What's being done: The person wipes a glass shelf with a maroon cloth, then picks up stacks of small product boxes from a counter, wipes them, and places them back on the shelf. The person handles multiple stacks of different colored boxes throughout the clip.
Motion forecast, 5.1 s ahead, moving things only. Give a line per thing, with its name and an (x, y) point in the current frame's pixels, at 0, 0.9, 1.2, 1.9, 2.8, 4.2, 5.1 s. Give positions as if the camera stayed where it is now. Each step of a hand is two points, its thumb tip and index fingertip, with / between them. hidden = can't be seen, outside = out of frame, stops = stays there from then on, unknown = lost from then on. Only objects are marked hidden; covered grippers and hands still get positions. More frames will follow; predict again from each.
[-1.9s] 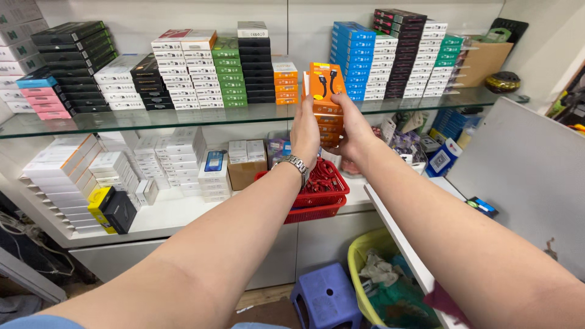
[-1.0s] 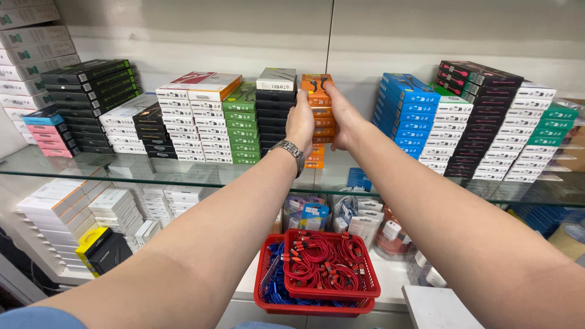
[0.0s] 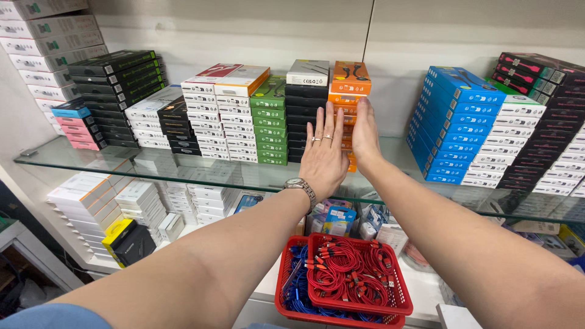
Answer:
left hand: (341, 153)/(339, 108) (349, 126)/(338, 83) (351, 128)/(339, 84) (370, 169)/(351, 134) outside outside outside
right hand: (367, 100)/(360, 99) (368, 84)/(365, 76) (366, 88)/(364, 81) (401, 141)/(385, 149) outside outside unknown

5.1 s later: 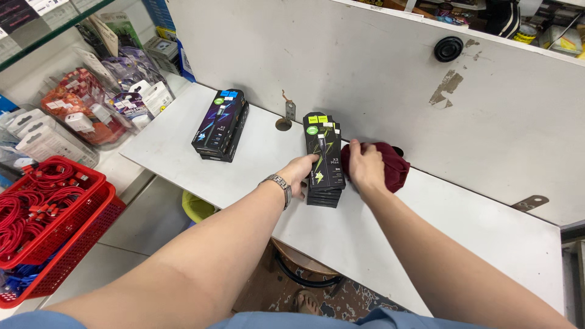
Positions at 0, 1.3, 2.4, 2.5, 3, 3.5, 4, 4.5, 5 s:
stack of black boxes with green lightning: (324, 161) (197, 114) outside outside outside outside outside outside outside
left hand: (317, 155)/(317, 166) (186, 96)/(210, 109) outside outside outside outside outside outside outside
right hand: (353, 138)/(362, 145) (218, 91)/(212, 110) outside outside outside outside outside outside outside

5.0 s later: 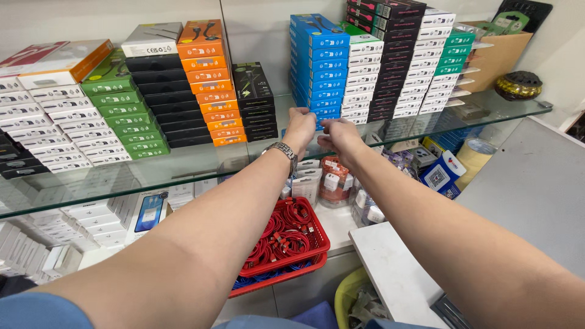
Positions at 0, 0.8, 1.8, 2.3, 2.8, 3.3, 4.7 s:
stack of blue boxes: (319, 69) (315, 76) (322, 90) (346, 128) (393, 182) (484, 325) outside
left hand: (312, 116)/(305, 109) (297, 94)/(314, 107) (302, 106)/(319, 114) (317, 144)/(342, 146) (349, 197)/(361, 193) (411, 305)/(426, 290) outside
right hand: (325, 122)/(322, 123) (339, 107)/(327, 114) (343, 103)/(319, 114) (367, 144)/(338, 151) (419, 206)/(378, 202) outside/(455, 328) outside

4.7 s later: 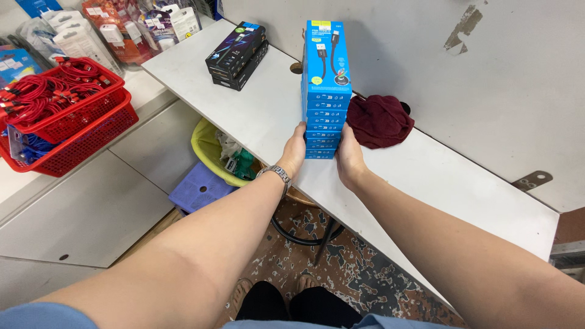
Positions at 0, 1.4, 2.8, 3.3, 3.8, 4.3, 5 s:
stack of black boxes with purple lightning: (238, 56) (237, 52) outside outside outside outside outside
left hand: (302, 122)/(311, 130) (216, 55)/(217, 68) outside outside outside outside outside
right hand: (343, 123)/(325, 123) (247, 63)/(257, 78) outside/(138, 8) outside outside outside outside

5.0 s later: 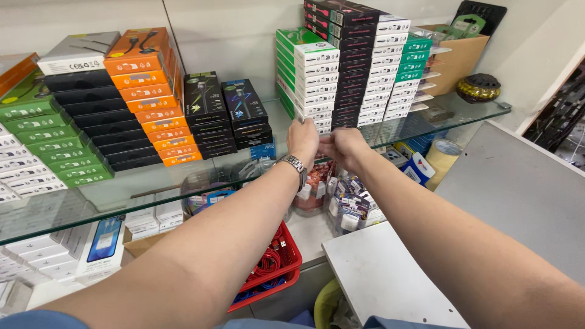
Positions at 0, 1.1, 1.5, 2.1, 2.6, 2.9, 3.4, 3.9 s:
stack of green and white boxes: (308, 80) (314, 80) (309, 76) (327, 123) (458, 267) outside outside outside
left hand: (308, 119)/(306, 123) (293, 90)/(314, 96) (294, 91)/(309, 98) (311, 135)/(319, 148) (409, 268)/(423, 253) outside outside outside
right hand: (334, 134)/(325, 135) (337, 91)/(317, 93) (337, 92)/(317, 95) (369, 145)/(345, 135) (498, 319)/(456, 271) outside outside outside

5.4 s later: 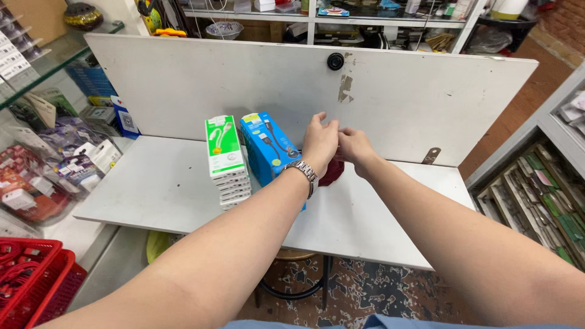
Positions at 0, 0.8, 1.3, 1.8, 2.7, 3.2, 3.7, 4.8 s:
maroon cloth: (333, 170) (328, 164) (343, 129) (82, 236) outside outside outside outside
left hand: (334, 121)/(324, 112) (333, 150)/(312, 147) (311, 98)/(324, 103) (45, 186)/(72, 181) outside outside outside outside
right hand: (334, 133)/(331, 136) (335, 144)/(332, 155) (329, 73)/(326, 91) (67, 220)/(72, 182) outside outside outside outside

